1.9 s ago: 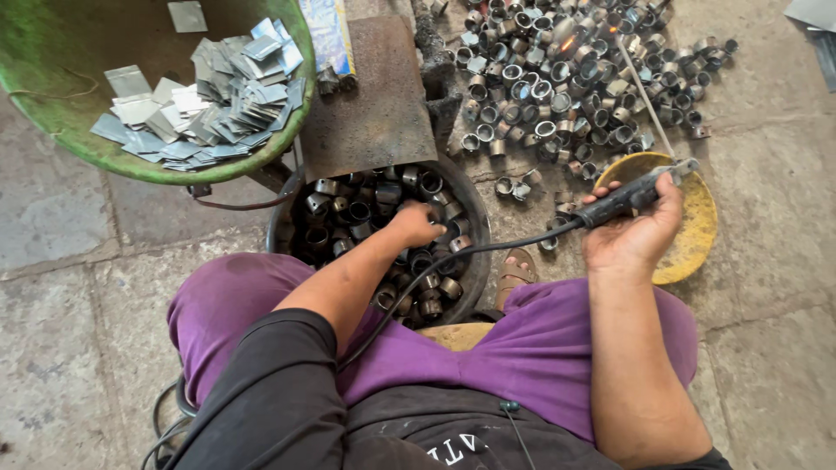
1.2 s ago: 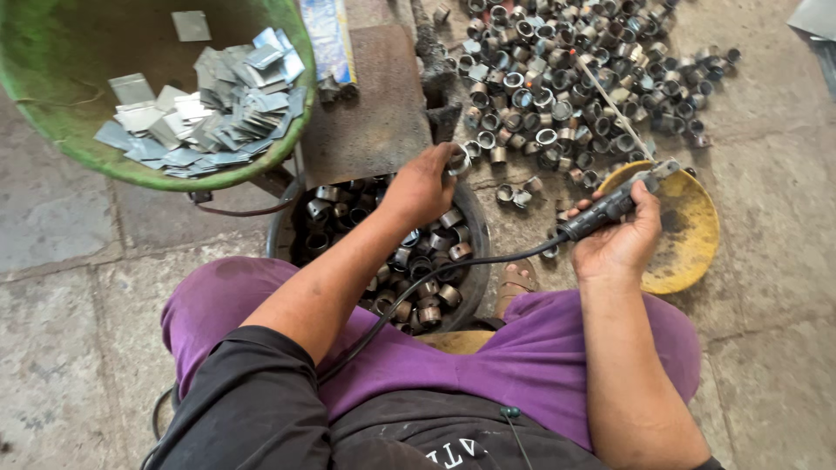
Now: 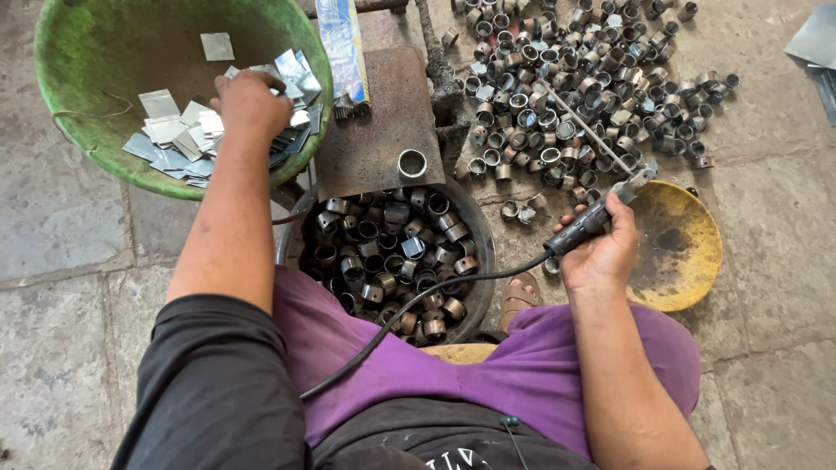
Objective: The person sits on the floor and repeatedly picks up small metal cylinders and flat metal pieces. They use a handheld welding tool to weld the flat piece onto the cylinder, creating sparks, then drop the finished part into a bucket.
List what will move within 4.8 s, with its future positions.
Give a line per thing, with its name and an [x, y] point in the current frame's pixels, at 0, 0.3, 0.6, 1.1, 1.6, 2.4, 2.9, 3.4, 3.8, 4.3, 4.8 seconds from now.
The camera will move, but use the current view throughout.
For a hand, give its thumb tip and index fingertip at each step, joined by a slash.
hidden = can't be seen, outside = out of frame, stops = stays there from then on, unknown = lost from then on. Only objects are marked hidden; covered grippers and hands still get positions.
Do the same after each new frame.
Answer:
black welding electrode holder with rod: [594, 217] [595, 218] [590, 218] [582, 215] [557, 217] [517, 221] [498, 224] [494, 223] [496, 218] [477, 224] [470, 225]
flat square metal piece: hidden hidden hidden [268, 95] [412, 156] [409, 160] stops
left hand: [286, 103]/[280, 89] [292, 116]/[273, 102] [307, 109]/[278, 95] [285, 113]/[266, 92] [412, 172]/[402, 143] [408, 179]/[401, 158] [409, 181]/[404, 169] [409, 183]/[400, 173] [409, 179]/[400, 166] [377, 145]/[370, 126] [375, 140]/[368, 122]
right hand: [615, 197]/[601, 200] [611, 198]/[597, 202] [607, 199]/[592, 202] [596, 198]/[586, 197] [549, 204]/[558, 197] [478, 240]/[519, 205] [464, 247]/[502, 206] [460, 243]/[495, 203] [465, 237]/[500, 204] [447, 251]/[487, 205] [438, 254]/[477, 206]

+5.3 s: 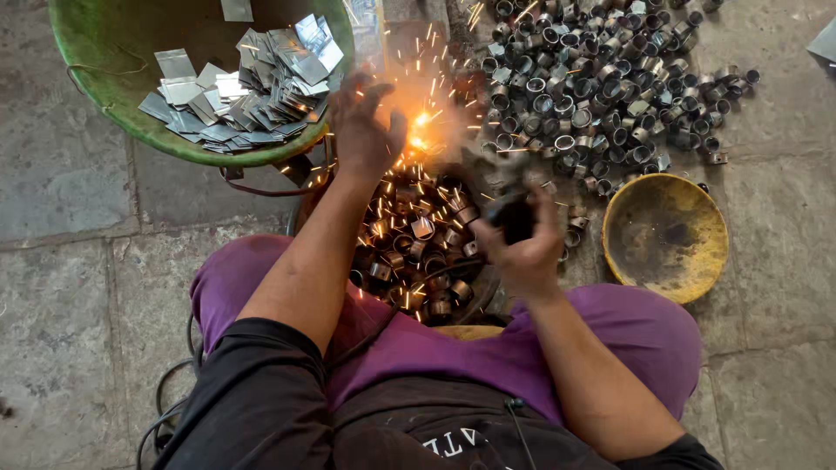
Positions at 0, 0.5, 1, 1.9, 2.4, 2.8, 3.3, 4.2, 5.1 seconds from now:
black welding electrode holder with rod: [512, 209] [588, 211] [617, 212] [638, 211] [616, 213] [609, 215] [609, 217] [584, 207] [552, 202]
small metal cylinder: hidden hidden hidden [476, 193] [445, 159] [443, 148] stops
left hand: [395, 119]/[390, 91] [436, 164]/[444, 108] [448, 236]/[461, 213] [463, 212]/[465, 184] [438, 152]/[433, 141] [438, 138]/[424, 125] [333, 99]/[312, 86] [429, 150]/[425, 123] [434, 160]/[427, 125]
right hand: [483, 219]/[520, 182] [613, 189]/[600, 189] [657, 189]/[627, 191] [679, 192]/[650, 191] [647, 190]/[626, 195] [638, 190]/[615, 196] [638, 193]/[617, 197] [591, 190]/[593, 188] [513, 225]/[557, 187]

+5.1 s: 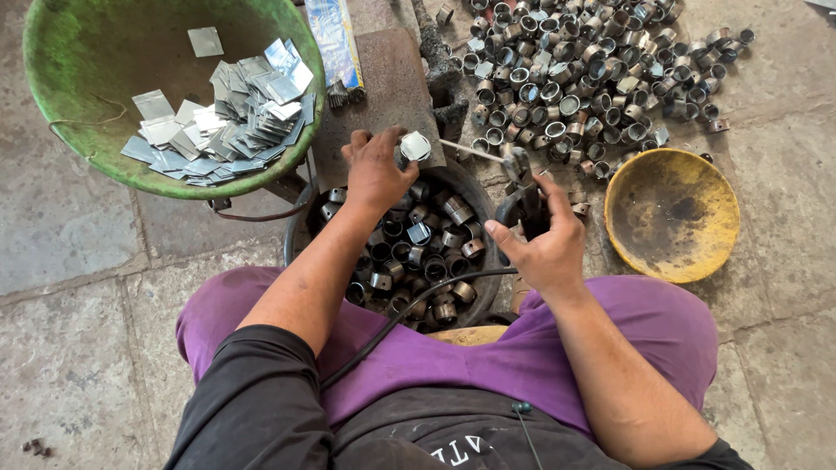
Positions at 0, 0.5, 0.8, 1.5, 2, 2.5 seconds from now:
black welding electrode holder with rod: [526, 196] [514, 200] [511, 199] [508, 200] [517, 197] [477, 205]
left hand: [413, 164]/[403, 131] [415, 162]/[411, 155] [415, 164]/[411, 155] [410, 162]/[407, 160] [400, 146]/[396, 128] [373, 126]/[369, 111]
right hand: [490, 223]/[531, 180] [476, 230]/[518, 181] [475, 230]/[513, 181] [474, 229]/[512, 181] [481, 218]/[527, 174] [444, 241]/[483, 186]

